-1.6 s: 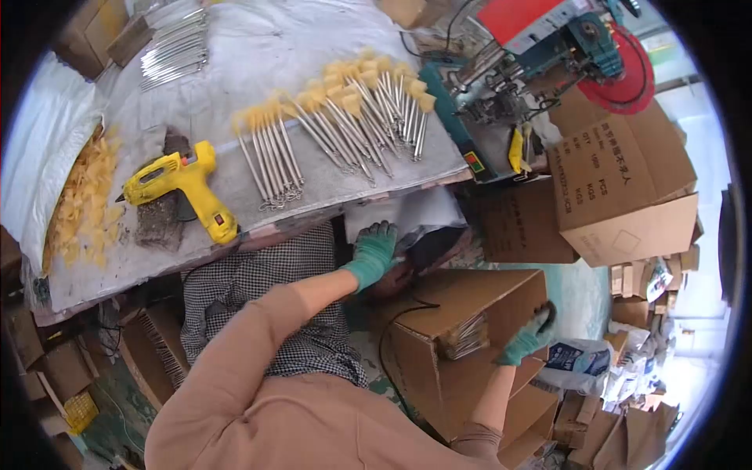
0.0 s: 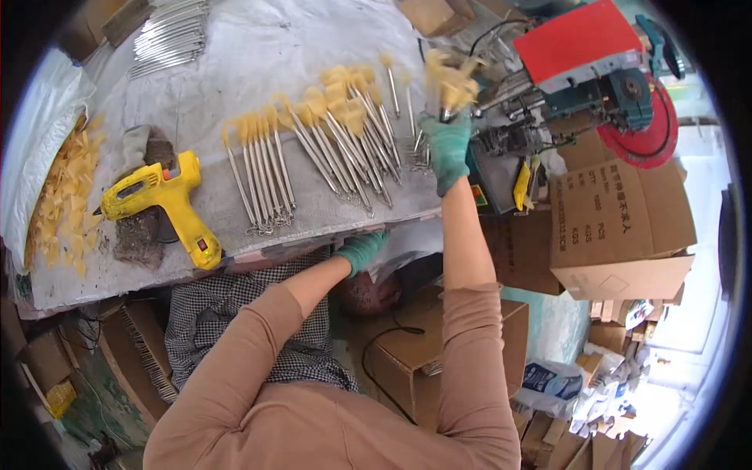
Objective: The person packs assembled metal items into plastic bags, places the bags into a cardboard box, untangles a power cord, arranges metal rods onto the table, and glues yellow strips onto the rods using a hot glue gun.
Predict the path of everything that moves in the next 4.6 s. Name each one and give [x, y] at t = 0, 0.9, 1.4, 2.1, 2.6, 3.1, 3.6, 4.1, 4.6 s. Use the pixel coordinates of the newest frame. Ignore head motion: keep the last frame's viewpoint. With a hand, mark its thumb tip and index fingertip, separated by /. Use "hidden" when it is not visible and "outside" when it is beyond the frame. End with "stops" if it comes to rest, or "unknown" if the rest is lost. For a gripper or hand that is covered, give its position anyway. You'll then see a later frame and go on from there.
bunch of metal rods with yellow strips: [448, 100] [472, 200] [431, 170] [414, 249] [447, 300] [437, 325] [418, 321] [432, 340] [381, 327]
clear plastic bag: [405, 243] [405, 243] [405, 243] [405, 243] [400, 251] [426, 293] [399, 320] [445, 303] [366, 362]
left hand: [374, 236]/[384, 225] [389, 228]/[388, 226] [414, 217]/[425, 217] [409, 234]/[419, 224] [417, 267]/[419, 266] [398, 222]/[408, 220] [443, 295]/[445, 274] [349, 292]/[355, 273] [338, 410]/[347, 406]
right hand: [420, 115]/[442, 94] [462, 194]/[462, 191] [414, 186]/[427, 182] [413, 271]/[422, 249] [433, 299]/[436, 292] [429, 325]/[431, 319] [394, 339]/[417, 318] [430, 351]/[420, 342] [373, 362]/[371, 339]

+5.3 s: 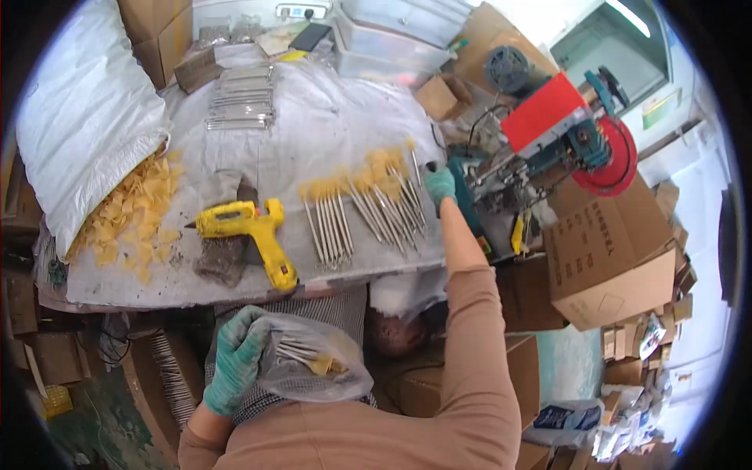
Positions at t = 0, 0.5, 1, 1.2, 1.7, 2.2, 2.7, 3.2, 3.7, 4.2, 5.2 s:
bunch of metal rods with yellow strips: [309, 356] [312, 329] [318, 335] [314, 339] [306, 350] [312, 366] hidden hidden hidden hidden hidden
bunch of metal rods with yellow strips: [397, 190] [393, 195] [394, 178] [413, 175] [465, 218] [367, 359] [288, 362] [310, 371] hidden hidden hidden
bunch of metal rods with yellow strips: [369, 211] [369, 211] [369, 211] [369, 211] [369, 211] [369, 211] [369, 211] [369, 211] [369, 211] [401, 186] hidden
clear plastic bag: [308, 357] [312, 330] [319, 338] [317, 340] [306, 346] [310, 349] [286, 338] [300, 365] [305, 349] [313, 354] [296, 387]
left hand: [269, 324]/[274, 328] [277, 295]/[279, 303] [281, 302]/[284, 305] [274, 298]/[282, 300] [268, 304]/[276, 301] [288, 297]/[297, 298] [259, 327]/[263, 321] [288, 368]/[288, 353] [251, 346]/[251, 335] [255, 324]/[258, 319] [270, 380]/[277, 362]
right hand: [421, 172]/[429, 170] [396, 200]/[418, 178] [389, 188]/[411, 161] [403, 186]/[421, 161] [443, 215]/[471, 210] [377, 347]/[381, 292] [305, 378]/[294, 331] [328, 371]/[307, 355] [362, 277]/[360, 256] [395, 202]/[411, 188] [291, 381]/[268, 385]

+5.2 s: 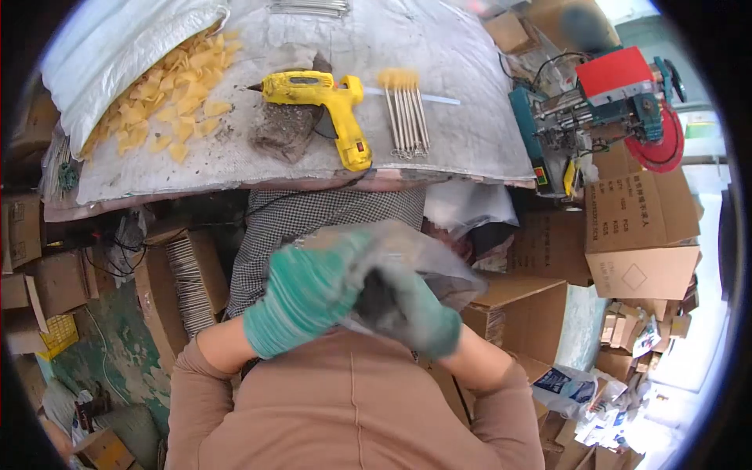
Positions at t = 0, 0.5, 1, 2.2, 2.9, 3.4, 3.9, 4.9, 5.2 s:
bunch of metal rods with yellow strips: [404, 112] [398, 93] [382, 253] hidden hidden hidden hidden hidden hidden
clear plastic bag: [394, 268] [388, 249] [374, 232] [353, 250] [356, 240] [341, 280] [352, 264] [341, 254] [340, 252]
left hand: [358, 260]/[370, 235] [340, 199]/[343, 181] [333, 202]/[343, 172] [310, 318]/[272, 234] [301, 184]/[331, 181] [353, 221]/[357, 216] [347, 219]/[339, 206] [371, 227]/[377, 216] [330, 225]/[324, 214]
right hand: [385, 262]/[348, 270] [392, 109]/[415, 97] [393, 261]/[373, 223] [445, 231]/[435, 232] [433, 208]/[410, 193] [367, 249]/[351, 194] [379, 238]/[374, 222] [375, 223]/[383, 220] [374, 268]/[390, 270]

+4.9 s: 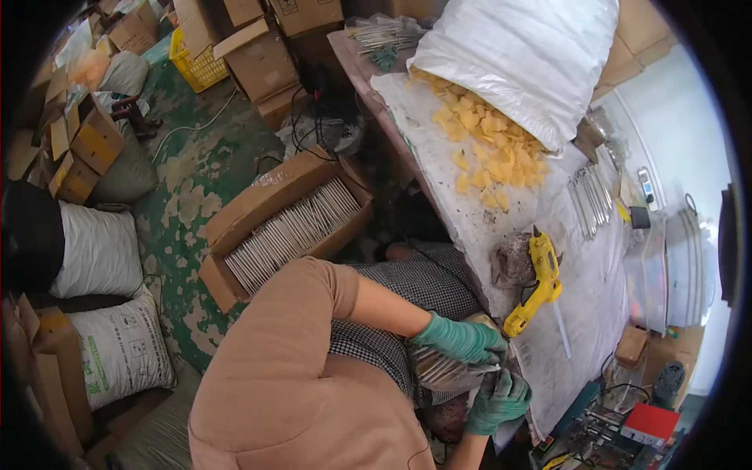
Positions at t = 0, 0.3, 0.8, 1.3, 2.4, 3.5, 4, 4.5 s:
clear plastic bag: [456, 358] [454, 356] [459, 354] [455, 360] [460, 365] outside outside outside
left hand: [487, 368]/[493, 366] [470, 339]/[477, 331] [488, 373]/[499, 367] [476, 373]/[486, 370] [479, 359]/[488, 356] [452, 445]/[488, 414] [488, 401]/[487, 402] [476, 357]/[481, 352]
right hand: [496, 369]/[503, 373] [456, 385]/[460, 397] [479, 373]/[490, 369] [493, 375]/[493, 371] [459, 380]/[463, 386] outside outside unknown

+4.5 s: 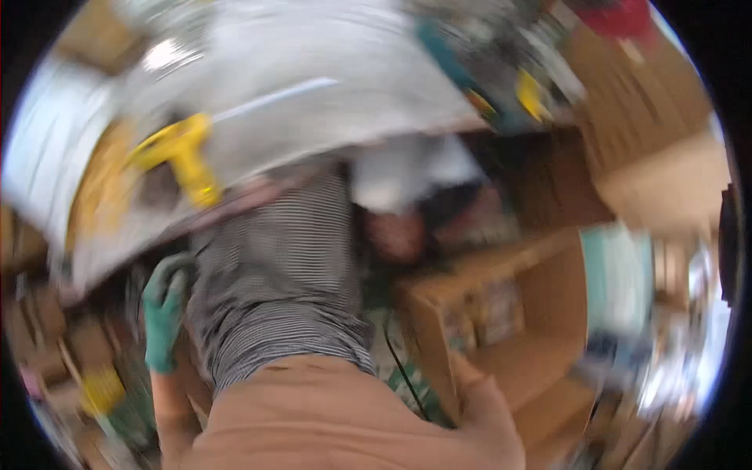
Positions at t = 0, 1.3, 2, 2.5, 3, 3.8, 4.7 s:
dark blue glue gun with orange trigger: hidden [112, 296] [83, 327] [69, 356] [60, 382] stops
black power cord: [128, 321] [128, 321] [119, 332] [100, 355] [93, 375] [100, 355] [92, 350]
left hand: [181, 276]/[187, 262] [115, 293]/[118, 304] [96, 325]/[100, 321] [105, 366]/[107, 362] [85, 406]/[85, 401] [61, 390]/[63, 400] [84, 365]/[84, 360]

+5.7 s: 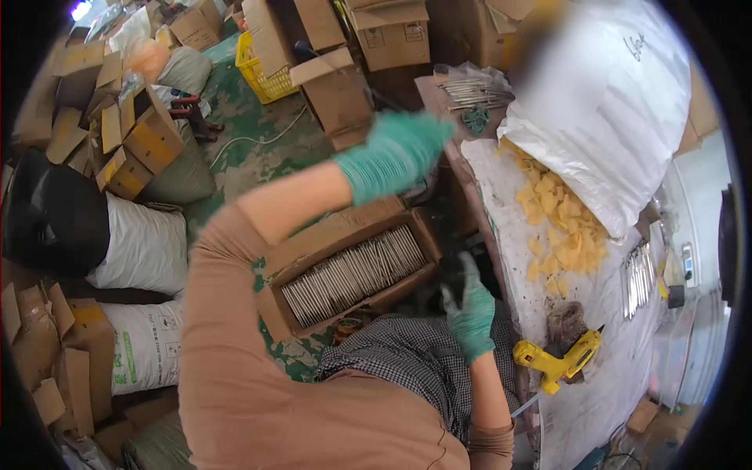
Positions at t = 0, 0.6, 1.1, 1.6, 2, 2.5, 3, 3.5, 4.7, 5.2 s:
black power cord: [382, 103] [417, 165] [444, 164] [454, 175] [421, 182] [478, 176] [491, 169] [493, 151] [508, 274] [533, 266]
left hand: [425, 142]/[431, 122] [392, 184]/[378, 156] [408, 211]/[433, 208] [398, 181]/[417, 172] [332, 141]/[366, 124] [394, 161]/[413, 125] [389, 234]/[373, 196] [443, 274]/[447, 267] [447, 269]/[451, 254] [399, 263]/[398, 248]
right hand: [445, 289]/[461, 256] [447, 230]/[438, 219] [490, 224]/[482, 211] [494, 227]/[484, 212] [474, 243]/[468, 221] [540, 263]/[527, 225] [582, 271]/[560, 220] [587, 236]/[573, 196] [604, 283]/[581, 268] [658, 279]/[656, 281]

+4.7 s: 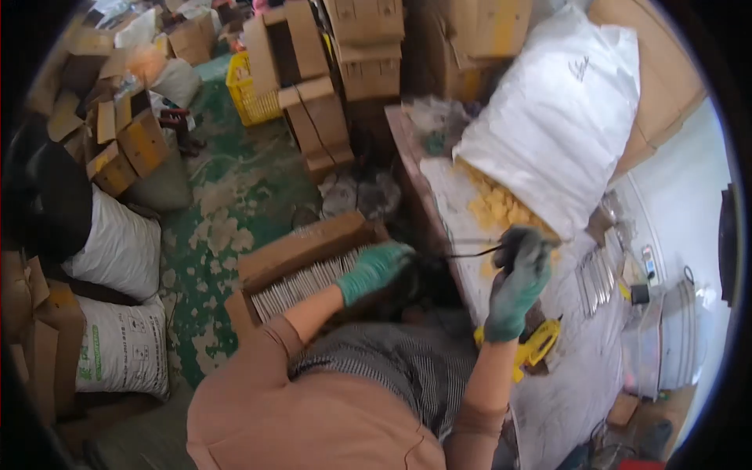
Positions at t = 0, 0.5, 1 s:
black power cord: [458, 254] [476, 237] [540, 178]
left hand: [406, 263]/[410, 251] [363, 264]/[363, 252] [386, 215]/[393, 208]
right hand: [536, 236]/[516, 230] [590, 232]/[586, 230] [626, 240]/[590, 227]

